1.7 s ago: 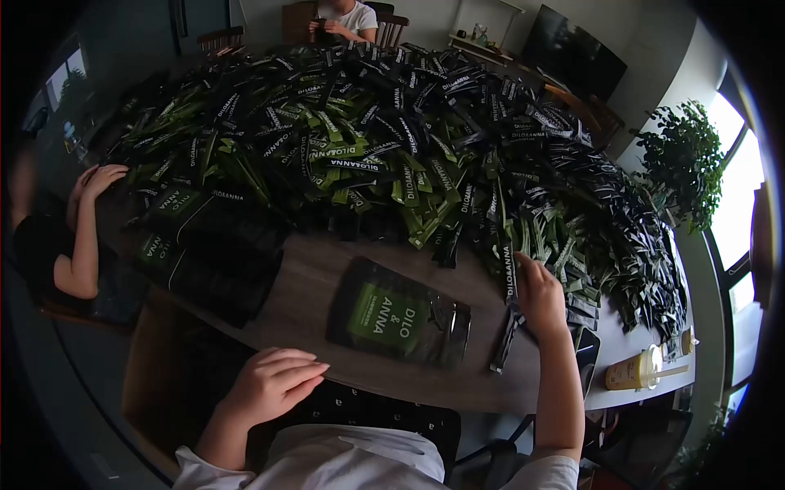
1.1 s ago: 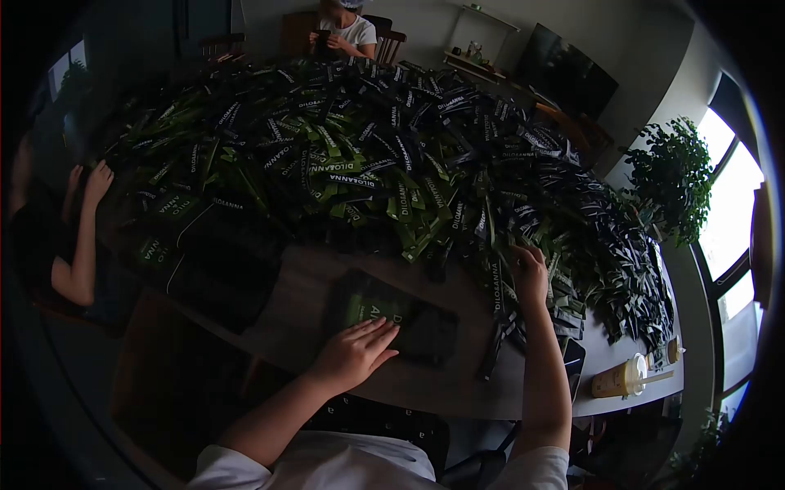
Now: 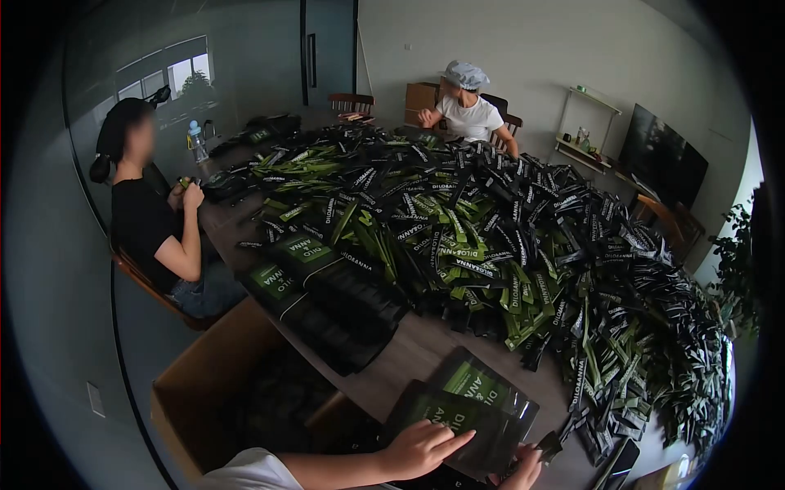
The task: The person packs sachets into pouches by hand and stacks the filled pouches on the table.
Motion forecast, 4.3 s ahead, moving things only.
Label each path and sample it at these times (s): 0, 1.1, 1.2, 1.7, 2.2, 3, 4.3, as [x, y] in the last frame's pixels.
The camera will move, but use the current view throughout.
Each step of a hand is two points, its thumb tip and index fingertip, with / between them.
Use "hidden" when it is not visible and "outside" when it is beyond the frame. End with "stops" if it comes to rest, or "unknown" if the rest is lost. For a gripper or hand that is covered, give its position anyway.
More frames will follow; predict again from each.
black pouch with green label: [454, 431] [414, 472] [413, 471] [413, 451] [446, 464] [458, 465] [454, 462]
small bunch of green and black sachets: [542, 450] [487, 476] [489, 473] [486, 464] [489, 468] [474, 461] hidden
left hand: [447, 447]/[476, 430] [446, 483]/[478, 443] [450, 489]/[481, 448] [447, 472]/[464, 419] [442, 485]/[466, 422] [441, 489]/[466, 432] [449, 469]/[455, 458]
right hand: [549, 437]/[543, 427] [482, 434]/[474, 422] [479, 434]/[470, 422] [459, 429]/[450, 417] [513, 469]/[476, 450] [460, 475]/[503, 443] [460, 472]/[471, 467]

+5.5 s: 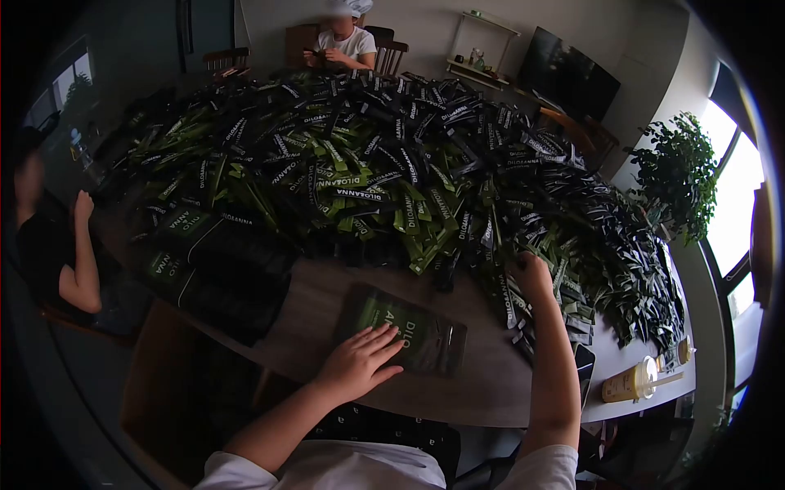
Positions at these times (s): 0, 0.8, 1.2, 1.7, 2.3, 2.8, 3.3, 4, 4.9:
black pouch with green label: [400, 331] [387, 359] [373, 408] [379, 436] [408, 440] [400, 438] [398, 433] [392, 421] hidden
small bunch of green and black sachets: [520, 261] [515, 397] [446, 419] [413, 443] [498, 438] [452, 431] hidden hidden hidden
left hand: [400, 370]/[402, 340] [384, 395]/[407, 368] [421, 440]/[434, 403] [387, 459]/[391, 399] [407, 456]/[412, 397] [405, 459]/[405, 390] [400, 449]/[406, 393] [393, 433]/[396, 380] [164, 289]/[158, 269]
right hand: [511, 262]/[519, 261] [506, 391]/[494, 393] [421, 407]/[439, 391] [378, 441]/[402, 441] [518, 443]/[497, 435] [454, 426]/[453, 383] [391, 449]/[400, 433] [409, 416]/[431, 401] [416, 385]/[411, 380]

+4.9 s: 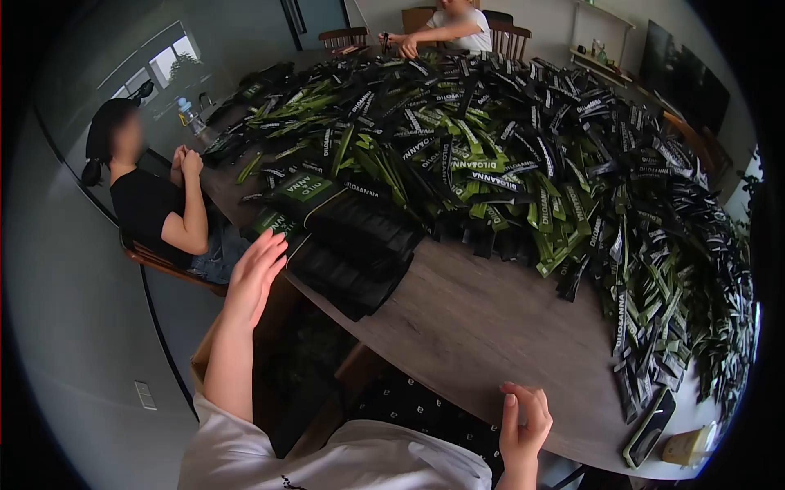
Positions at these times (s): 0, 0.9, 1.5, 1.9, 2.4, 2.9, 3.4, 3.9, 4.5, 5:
stack of black pouches with green labels: [346, 214] [343, 202] [425, 285] [488, 340] [476, 333] [491, 338] [514, 370] [508, 391] [511, 349] [534, 338]
thin rubber band: [321, 205] [331, 192] [439, 277] [508, 335] [489, 391] [567, 399] [583, 424] hidden hidden hidden
left hand: [272, 249]/[269, 229] [321, 193]/[319, 196] [406, 289]/[404, 264] [481, 348]/[479, 328] [462, 329]/[459, 312] [459, 326]/[467, 314] [465, 340]/[489, 339] [453, 348]/[484, 348] [481, 339]/[480, 334] [508, 336]/[496, 325]
right hand: [513, 396]/[510, 390] [550, 390]/[552, 383] [493, 396]/[496, 377] [483, 371]/[497, 349] [516, 410]/[531, 402] [556, 440]/[561, 431] [570, 467]/[571, 461] [582, 475]/[590, 477] unknown

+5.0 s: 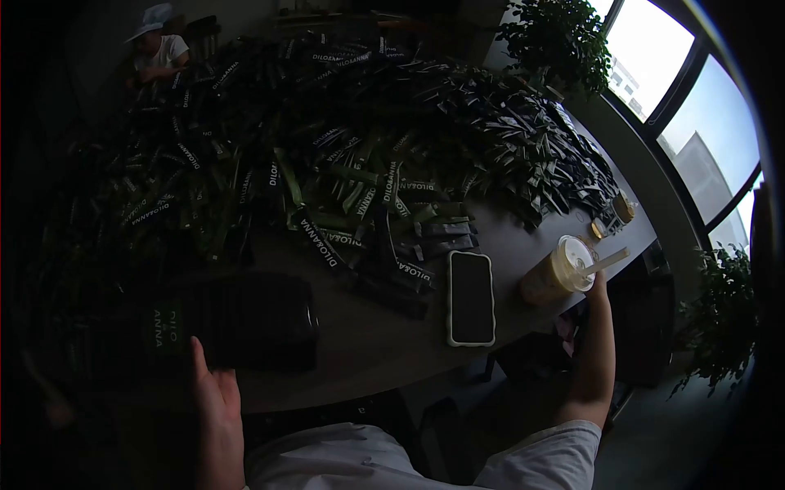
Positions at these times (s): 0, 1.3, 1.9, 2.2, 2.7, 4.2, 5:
stack of black pouches with green labels: [221, 325] [189, 312] stops
black pouch with green label: hidden [170, 313] [168, 361] [183, 390] [224, 418] [242, 442] [237, 449]
small bunch of green and black sachets: hidden [323, 207] [355, 382] [368, 372] [295, 399] [259, 429] [242, 429]
left hand: [193, 341]/[204, 331] [195, 340]/[179, 302] [195, 393]/[185, 381] [216, 425]/[209, 410] [266, 450]/[265, 445] [266, 456]/[215, 403] [266, 457]/[208, 417]
right hand: [583, 258]/[578, 253] [318, 220]/[319, 208] [361, 392]/[364, 381] [351, 359]/[346, 355] [266, 412]/[281, 385] [285, 432]/[267, 423] [258, 422]/[238, 398]

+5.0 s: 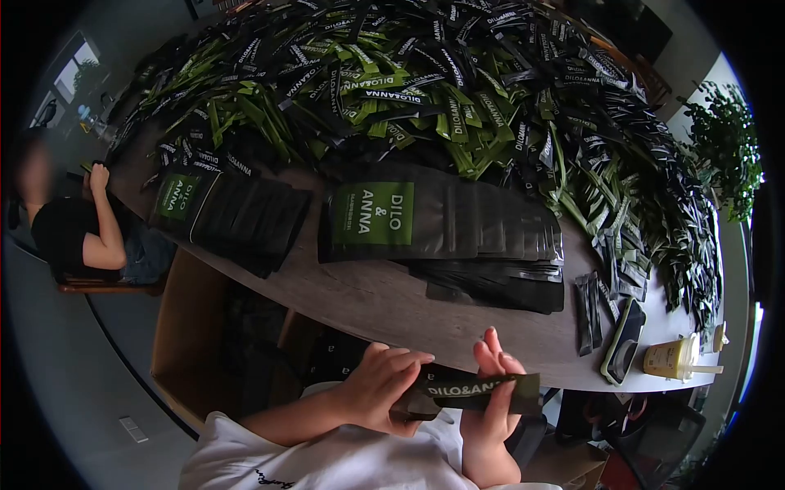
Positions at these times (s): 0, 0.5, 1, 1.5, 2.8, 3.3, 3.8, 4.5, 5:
stack of black pouches with green labels: [439, 230] [439, 230] [439, 230] [439, 230] [455, 227] [456, 224] [462, 220] [430, 191] [447, 183]
black pouch with green label: [415, 402] [412, 396] [400, 390] [402, 390] hidden hidden hidden hidden hidden
thin stack of black pouches: [494, 289] [494, 289] [494, 289] [494, 289] [494, 289] [494, 289] [494, 289] [449, 228] [643, 249]
left hand: [421, 413]/[425, 363] [415, 417]/[425, 346] [409, 415]/[423, 333] [406, 378]/[412, 368] [407, 267]/[421, 208] [413, 263]/[421, 201] [461, 213]/[452, 171] [452, 168]/[461, 150] [454, 166]/[459, 149]
right hand: [508, 389]/[498, 357] [416, 414]/[434, 382] [418, 416]/[422, 398] [438, 381]/[438, 385] [542, 294]/[538, 262] [540, 260]/[529, 221] [538, 232]/[530, 203] [470, 238]/[450, 205] [618, 299]/[628, 278]

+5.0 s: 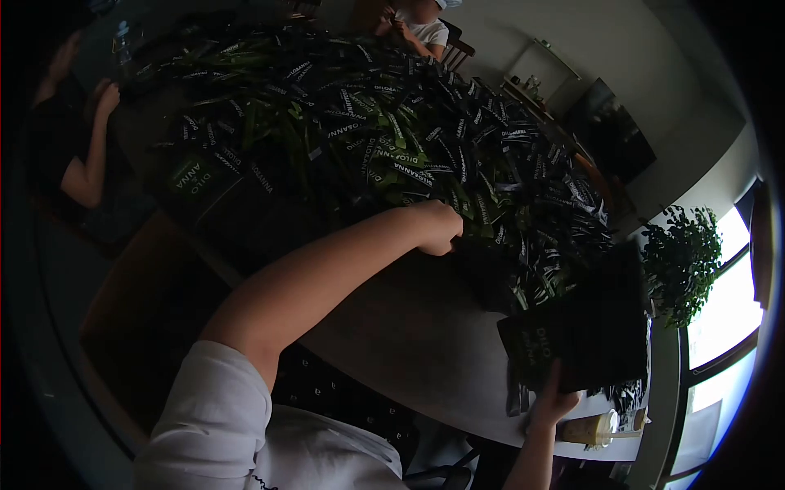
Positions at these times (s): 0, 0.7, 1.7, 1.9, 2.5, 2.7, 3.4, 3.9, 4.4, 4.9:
stack of black pouches with green labels: [448, 263] [443, 299] [430, 286] stops
black pouch with green label: hidden hidden [404, 266] [402, 268] [363, 344] [376, 366] [387, 411] [369, 424] [392, 410] [383, 417]
small bunch of green and black sachets: hidden hidden hidden [574, 312] [514, 427] [457, 405] [423, 434] [418, 428] [454, 422] [433, 401]
left hand: [450, 251]/[455, 238] [439, 290]/[456, 274] [418, 289]/[421, 272] [408, 289]/[424, 270] [378, 383]/[403, 375] [387, 410]/[404, 407] [393, 432]/[434, 400] [378, 430]/[412, 383] [392, 431]/[412, 364] [393, 431]/[428, 359]
right hand: [551, 369]/[561, 355] [443, 309]/[428, 300] [519, 304]/[527, 291] [570, 307]/[572, 299] [505, 422]/[496, 415] [436, 406]/[437, 396] [398, 417]/[406, 413] [389, 431]/[400, 422] [442, 417]/[428, 403] [401, 443]/[396, 415]

